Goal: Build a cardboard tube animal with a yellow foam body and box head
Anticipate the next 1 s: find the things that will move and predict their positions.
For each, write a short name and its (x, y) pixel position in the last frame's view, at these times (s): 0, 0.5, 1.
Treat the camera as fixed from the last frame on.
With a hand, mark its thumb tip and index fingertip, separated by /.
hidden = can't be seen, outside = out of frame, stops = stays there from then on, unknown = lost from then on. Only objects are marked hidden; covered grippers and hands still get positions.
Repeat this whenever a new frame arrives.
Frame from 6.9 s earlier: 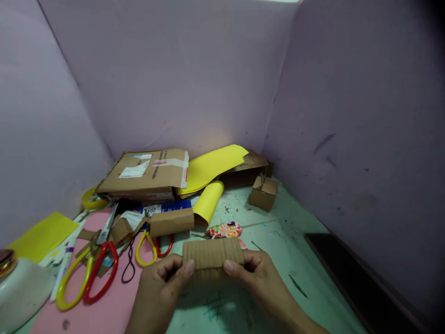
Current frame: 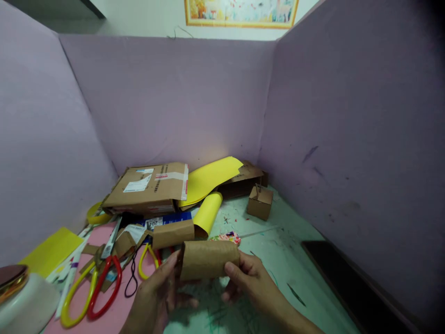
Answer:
ribbed brown cardboard tube: (209, 260) (206, 265) (207, 270)
left hand: (182, 254)/(192, 253) (190, 262)/(187, 247) (182, 263)/(184, 253)

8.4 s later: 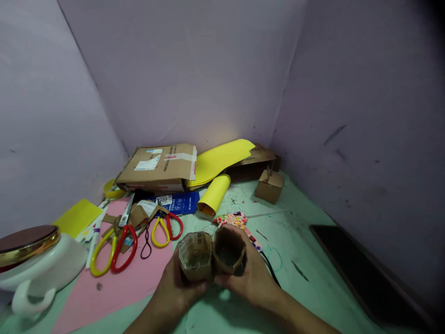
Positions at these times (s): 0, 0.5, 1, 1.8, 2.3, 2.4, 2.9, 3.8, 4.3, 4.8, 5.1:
ribbed brown cardboard tube: (229, 251) (227, 250) (233, 253) (235, 253) (249, 246) (250, 257) (250, 286) (246, 285) (249, 287) (215, 244) (219, 231)
smooth cardboard tube with printed inside: (195, 257) (194, 256) (201, 254) (203, 255) (190, 256) (192, 263) (207, 290) (206, 286) (208, 292) (185, 250) (192, 233)
left hand: (211, 281)/(201, 240) (211, 277)/(199, 243) (209, 288)/(203, 239) (206, 296)/(202, 239) (192, 294)/(200, 248) (194, 304)/(203, 252) (210, 327)/(217, 269) (201, 325)/(216, 268) (201, 326)/(225, 292) (181, 265)/(198, 234) (191, 238)/(199, 226)
right hand: (216, 278)/(222, 229) (215, 279)/(220, 230) (223, 286)/(222, 252) (217, 288)/(218, 256) (236, 283)/(238, 249) (242, 293)/(240, 251) (236, 327)/(230, 275) (244, 321)/(228, 276) (238, 324)/(221, 290) (218, 263)/(209, 229) (221, 238)/(211, 223)

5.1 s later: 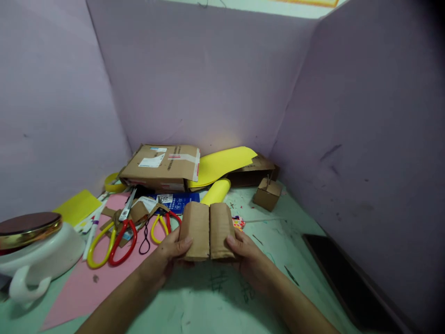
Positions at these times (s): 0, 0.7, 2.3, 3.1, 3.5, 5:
ribbed brown cardboard tube: (222, 231) (225, 232) (229, 242) (220, 250) (217, 255) (205, 239)
smooth cardboard tube with printed inside: (195, 231) (197, 233) (194, 245) (163, 205) (162, 203) (174, 206)
left hand: (195, 235)/(200, 225) (197, 232)/(200, 224) (196, 259)/(187, 221) (170, 211)/(152, 198) (164, 210)/(153, 199) (184, 231)/(185, 221)
right hand: (225, 237)/(213, 223) (228, 232)/(216, 227) (234, 271)/(213, 226) (227, 289)/(210, 233) (226, 305)/(209, 240) (239, 231)/(225, 229)

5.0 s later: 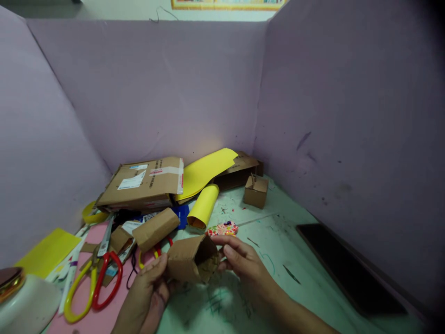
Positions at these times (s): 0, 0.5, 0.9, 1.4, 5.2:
ribbed brown cardboard tube: (193, 259) (194, 250) (193, 261) (188, 280) (215, 278)
left hand: (171, 254)/(172, 242) (178, 264)/(175, 260) (166, 278)/(167, 289) (147, 237)/(145, 240) unknown
right hand: (225, 244)/(212, 243) (214, 266)/(222, 272) (210, 273)/(218, 279) (204, 281)/(208, 281) (214, 295)/(211, 291)

